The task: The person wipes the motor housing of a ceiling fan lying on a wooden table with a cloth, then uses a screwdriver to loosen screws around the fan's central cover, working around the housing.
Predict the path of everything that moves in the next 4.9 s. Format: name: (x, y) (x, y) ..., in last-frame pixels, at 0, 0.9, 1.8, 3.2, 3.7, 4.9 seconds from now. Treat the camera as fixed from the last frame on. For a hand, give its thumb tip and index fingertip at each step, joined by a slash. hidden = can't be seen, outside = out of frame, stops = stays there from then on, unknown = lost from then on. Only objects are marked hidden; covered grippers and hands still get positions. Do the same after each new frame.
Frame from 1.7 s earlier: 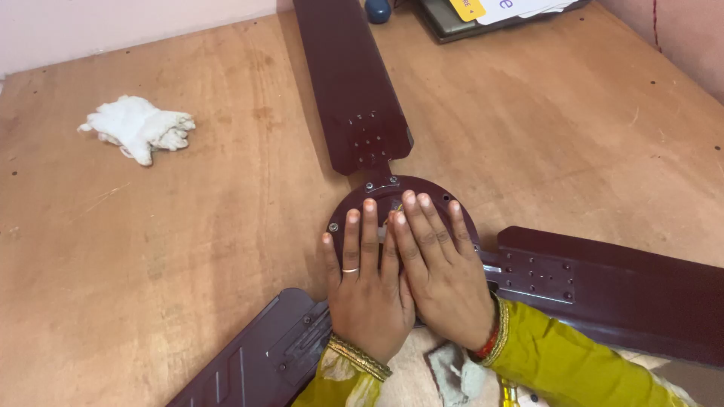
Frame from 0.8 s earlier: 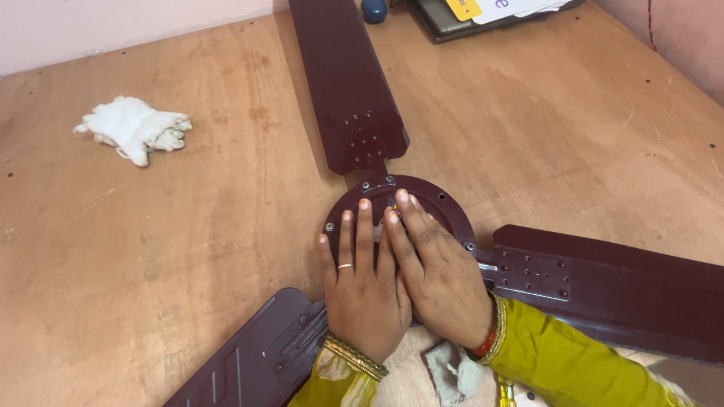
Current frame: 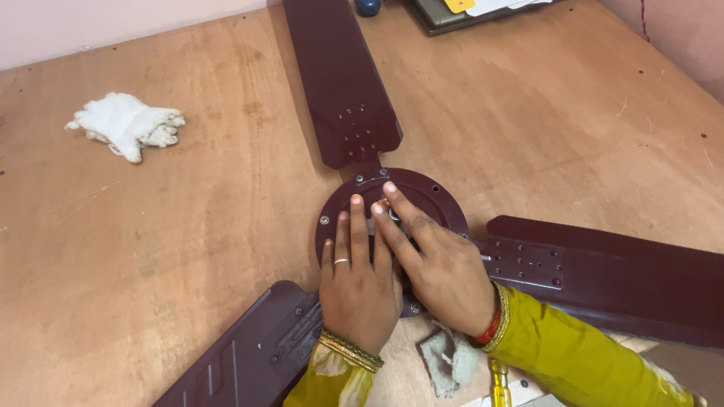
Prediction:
small grey-white wiping cloth: (448, 361) (472, 355) (368, 237) (421, 196) (389, 262) (409, 249)
left hand: (393, 256)/(377, 205) (457, 368)/(455, 353) (353, 256)/(348, 216) (372, 258)/(363, 218) (368, 259)/(356, 217) (446, 295)/(424, 258)
right hand: (404, 251)/(379, 205) (472, 213)/(451, 184) (389, 310)/(363, 279) (454, 218)/(437, 195) (397, 302)/(407, 285) (454, 226)/(433, 209)

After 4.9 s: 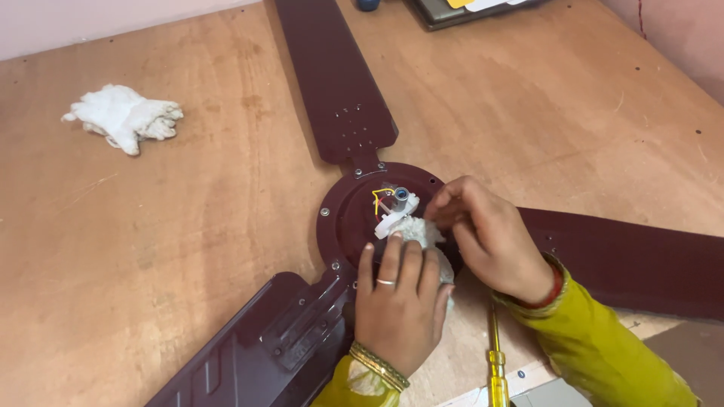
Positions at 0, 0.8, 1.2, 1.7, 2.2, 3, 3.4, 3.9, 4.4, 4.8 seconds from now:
small grey-white wiping cloth: (419, 240) (378, 257) (393, 285) (370, 282) (363, 174) (340, 266) (320, 216) (369, 243) (410, 239) (410, 241)
left hand: (453, 287)/(431, 250) (365, 256)/(343, 223) (373, 275)/(363, 266) (347, 260)/(334, 234) (353, 175)/(365, 170) (376, 291)/(356, 259) (337, 253)/(323, 220) (405, 276)/(383, 244) (413, 245)/(401, 233) (393, 228)/(344, 196)
right hand: (462, 218)/(441, 201) (430, 234)/(423, 204) (429, 234)/(420, 205) (432, 231)/(423, 203) (432, 236)/(420, 206) (429, 236)/(421, 208) (430, 235)/(422, 207) (428, 237)/(418, 205) (425, 231)/(431, 214) (433, 271)/(428, 250)

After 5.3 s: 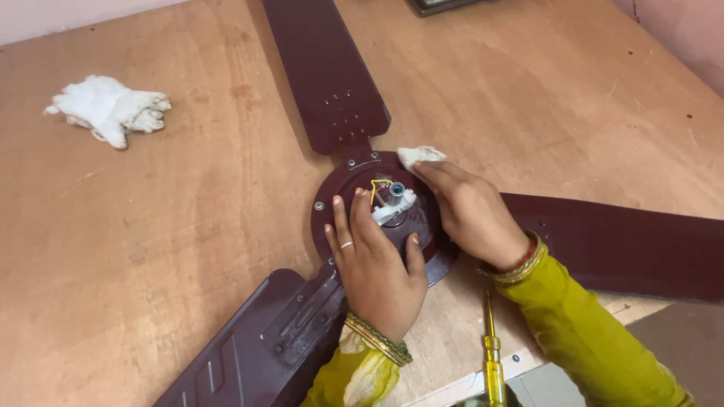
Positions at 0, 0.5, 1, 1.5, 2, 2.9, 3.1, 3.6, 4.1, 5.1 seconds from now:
small grey-white wiping cloth: (420, 157) (408, 154) (434, 251) (449, 210) (397, 148) (589, 214) (641, 206) (471, 196) (551, 221) (376, 229)
left hand: (412, 240)/(362, 194) (434, 247)/(362, 190) (405, 233)/(358, 187) (421, 235)/(361, 189) (439, 253)/(367, 189) (433, 251)/(370, 188) (433, 250)/(370, 188) (432, 246)/(369, 186) (434, 247)/(371, 186) (397, 254)/(406, 206)
right hand: (438, 191)/(416, 164) (434, 196)/(401, 156) (435, 320)/(422, 277) (468, 261)/(446, 233) (433, 178)/(392, 154) (607, 263)/(579, 228) (649, 239)/(635, 203) (483, 260)/(461, 211) (597, 256)/(564, 227) (434, 204)/(423, 168)

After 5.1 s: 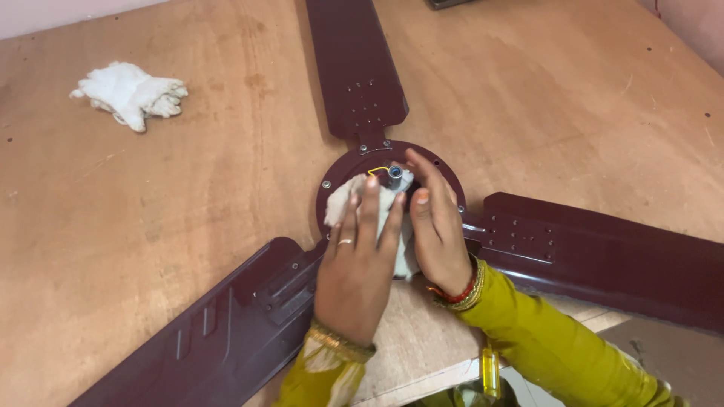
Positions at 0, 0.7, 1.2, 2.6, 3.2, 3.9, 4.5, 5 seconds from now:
small grey-white wiping cloth: (364, 215) (175, 330) (270, 298) (346, 63) (381, 120) (342, 45) (369, 127) (346, 234)
left hand: (384, 240)/(394, 192) (260, 333)/(183, 300) (318, 305)/(268, 270) (363, 81)/(364, 49) (379, 146)/(395, 130) (357, 46)/(343, 23) (361, 146)/(377, 116) (337, 265)/(328, 211)
right hand: (420, 191)/(413, 155) (393, 200)/(397, 162) (396, 198)/(396, 162) (408, 191)/(403, 162) (395, 183)/(389, 153) (394, 178)/(388, 154) (396, 178)/(392, 152) (396, 184)/(390, 155)

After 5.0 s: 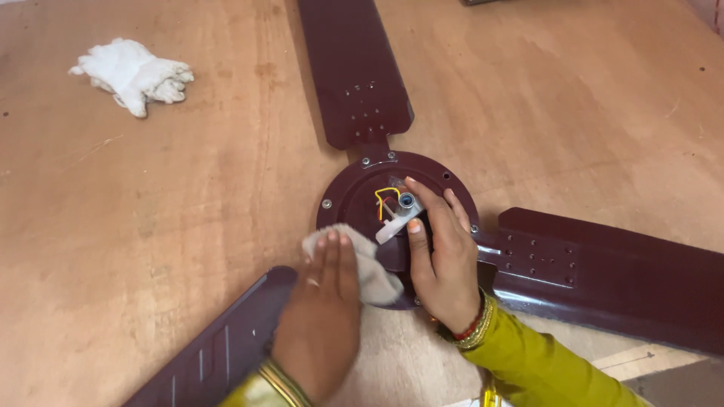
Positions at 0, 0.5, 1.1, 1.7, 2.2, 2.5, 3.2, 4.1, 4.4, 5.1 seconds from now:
small grey-white wiping cloth: (356, 262) (365, 262) (379, 252) (391, 246) (443, 229) (440, 235) (437, 265) (454, 233) (464, 271) (449, 275)
left hand: (345, 294)/(339, 237) (352, 294)/(356, 247) (410, 306)/(397, 257) (354, 300)/(340, 247) (418, 290)/(366, 231) (420, 297)/(369, 234) (415, 322)/(376, 235) (438, 329)/(379, 235) (402, 303)/(378, 241) (441, 337)/(380, 242)
right hand: (416, 218)/(411, 184) (420, 221)/(414, 185) (424, 241)/(407, 190) (365, 307)/(365, 274) (427, 284)/(436, 217) (423, 294)/(435, 204) (428, 297)/(421, 272) (431, 267)/(437, 215) (419, 313)/(415, 259) (456, 301)/(440, 233)

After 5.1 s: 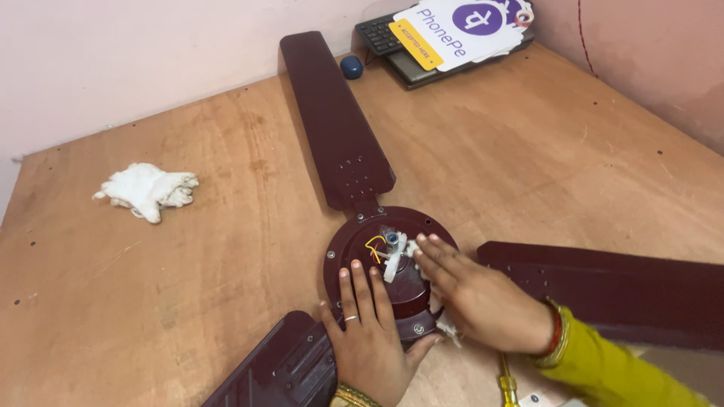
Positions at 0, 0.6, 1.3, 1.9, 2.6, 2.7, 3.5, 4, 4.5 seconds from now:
small grey-white wiping cloth: (432, 283) (438, 271) (407, 313) (444, 274) (401, 290) (414, 286) (434, 282) (429, 256) (431, 282)
left hand: (440, 342)/(371, 267) (437, 334)/(371, 266) (402, 322)/(369, 269) (438, 339)/(372, 267) (411, 335)/(373, 269) (424, 343)/(368, 270) (415, 331)/(369, 268) (438, 333)/(372, 264) (412, 335)/(369, 269)
right hand: (444, 305)/(417, 248) (442, 279)/(435, 230) (406, 327)/(392, 297) (450, 260)/(446, 244) (415, 332)/(396, 311) (428, 312)/(416, 295) (414, 327)/(395, 292) (438, 283)/(425, 243) (417, 329)/(394, 299)

